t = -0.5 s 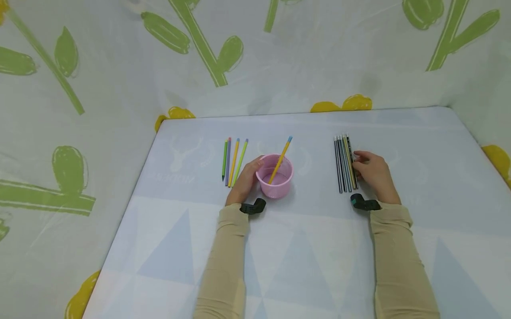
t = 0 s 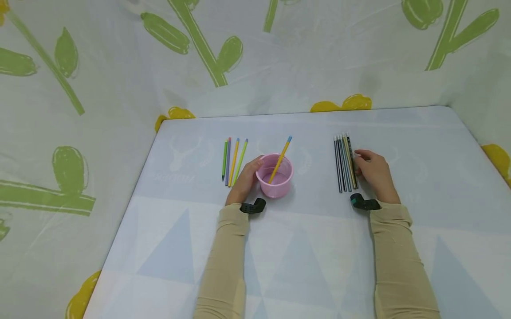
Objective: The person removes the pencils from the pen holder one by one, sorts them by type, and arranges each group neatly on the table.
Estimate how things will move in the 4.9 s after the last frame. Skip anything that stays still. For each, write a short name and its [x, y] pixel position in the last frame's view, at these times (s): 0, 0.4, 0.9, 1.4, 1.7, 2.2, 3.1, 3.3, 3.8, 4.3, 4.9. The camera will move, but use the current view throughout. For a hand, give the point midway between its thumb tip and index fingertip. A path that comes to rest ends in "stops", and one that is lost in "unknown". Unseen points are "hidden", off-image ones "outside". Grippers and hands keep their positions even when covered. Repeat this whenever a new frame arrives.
left hand: [266, 158] [265, 158] [265, 158] [265, 158] [264, 158] [264, 157] [264, 158] [266, 157] [265, 157] [267, 157] [278, 157]
right hand: [357, 153] [358, 145] [346, 142] [330, 144] [318, 147] [300, 154] [280, 165] stops

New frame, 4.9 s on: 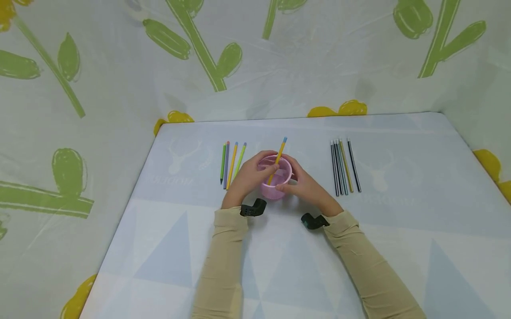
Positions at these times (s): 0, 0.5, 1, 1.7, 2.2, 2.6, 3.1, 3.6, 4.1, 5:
yellow pencil with blue eraser: [277, 161] [277, 161] [270, 158] [254, 149] [243, 147] [230, 142] [217, 145] [215, 157] [219, 163] [220, 165]
left hand: [276, 160] [276, 159] [270, 154] [253, 141] [239, 136] [224, 132] [214, 142] [212, 155] [218, 163] [219, 162]

